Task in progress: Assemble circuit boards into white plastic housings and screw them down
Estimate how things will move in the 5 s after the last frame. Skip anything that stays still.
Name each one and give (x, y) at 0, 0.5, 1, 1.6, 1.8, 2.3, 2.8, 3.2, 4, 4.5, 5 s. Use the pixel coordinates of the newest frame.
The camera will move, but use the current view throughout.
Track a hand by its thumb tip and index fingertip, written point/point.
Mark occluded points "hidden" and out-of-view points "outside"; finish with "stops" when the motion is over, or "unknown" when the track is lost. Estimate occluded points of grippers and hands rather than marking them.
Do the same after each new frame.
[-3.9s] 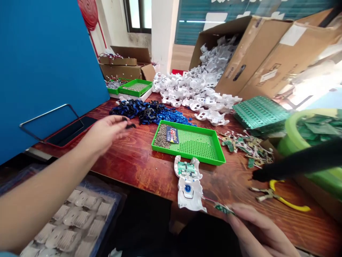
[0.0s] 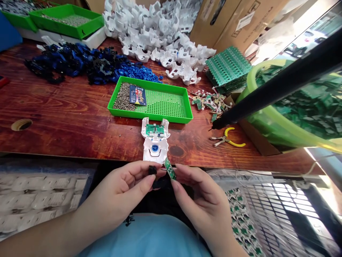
small green circuit board with wires: (170, 169) (161, 178) (157, 174) (157, 192) (154, 197) (151, 206) (154, 177) (153, 175) (164, 130) (159, 151) (158, 155)
black plastic bracket: (159, 179) (157, 184) (155, 182) (151, 188) (151, 191) (146, 202) (152, 186) (154, 185) (162, 136) (158, 158) (157, 162)
left hand: (159, 175)/(166, 164) (157, 181)/(163, 167) (155, 176)/(159, 167) (137, 194)/(157, 181) (132, 197)/(154, 188) (129, 204)/(153, 195) (152, 176)/(157, 171) (151, 176)/(158, 171) (140, 156)/(142, 142) (154, 154)/(155, 145) (158, 158)/(152, 147)
right hand: (176, 185)/(174, 168) (173, 192)/(161, 182) (169, 184)/(160, 177) (170, 198)/(173, 181) (173, 197)/(170, 194) (175, 202)/(165, 202) (160, 197)/(166, 180) (161, 193)/(163, 175) (165, 142)/(168, 126) (163, 165)/(161, 148) (165, 168)/(158, 152)

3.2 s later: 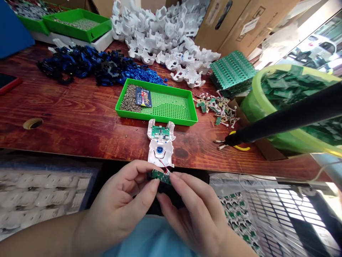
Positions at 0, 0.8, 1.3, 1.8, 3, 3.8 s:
white plastic housing: (161, 143) (160, 144) (160, 145) (160, 148) (163, 158) (162, 161)
small green circuit board with wires: (161, 176) (170, 133) (165, 153) (163, 157) (161, 170) (159, 175)
black plastic bracket: (162, 186) (169, 138) (163, 160) (163, 163) (160, 174) hidden
left hand: (160, 178)/(166, 173) (147, 157)/(148, 143) (160, 156)/(161, 147) (164, 160)/(158, 149) (155, 173)/(152, 163) (153, 178)/(162, 162)
right hand: (168, 195)/(172, 177) (171, 144)/(174, 129) (169, 167)/(167, 150) (170, 170)/(164, 154) (169, 174)/(172, 175) (165, 179)/(164, 175)

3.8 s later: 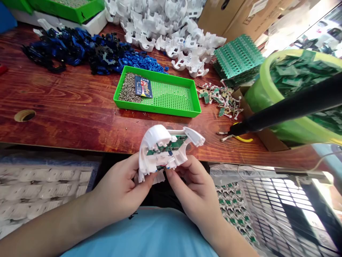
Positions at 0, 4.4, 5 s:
white plastic housing: (165, 153) (161, 139) (160, 136)
small green circuit board with wires: (162, 167) (160, 142) (159, 138)
black electric screwdriver: (289, 107) (241, 36) (240, 12)
left hand: (156, 170)/(165, 154) (170, 138)/(170, 136) (173, 138)/(171, 134)
right hand: (169, 171)/(167, 167) outside/(270, 12) (215, 27)/(221, 39)

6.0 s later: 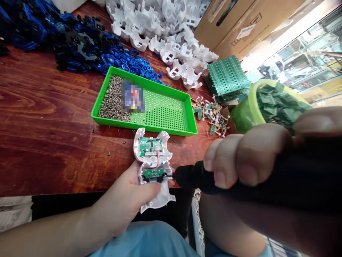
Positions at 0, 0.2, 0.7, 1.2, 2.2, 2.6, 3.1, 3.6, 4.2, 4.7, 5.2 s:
black electric screwdriver: hidden hidden hidden (264, 92) (262, 43) (298, 56) hidden hidden hidden (284, 39) (262, 44)
left hand: (170, 178)/(168, 158) (170, 178)/(169, 156) (176, 176)/(172, 153) (168, 180)/(167, 166) (169, 174)/(166, 162) (169, 176)/(167, 164) (167, 175)/(166, 162) (169, 178)/(163, 160) (170, 176)/(166, 160) (165, 180)/(168, 164) (167, 181)/(169, 163)

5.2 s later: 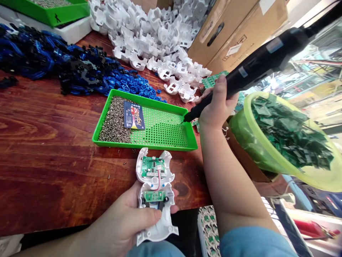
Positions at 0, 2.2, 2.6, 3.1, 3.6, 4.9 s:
black electric screwdriver: (250, 70) (253, 113) (243, 60) (238, 63) hidden (266, 111)
left hand: (170, 208)/(171, 185) (168, 223)/(172, 185) (168, 211)/(168, 187) (169, 209)/(168, 191) (170, 207)/(167, 176) (168, 205)/(167, 183)
right hand: (222, 76)/(220, 84) (273, 71)/(249, 80) (213, 67)/(209, 76) (205, 72)/(205, 79) unknown

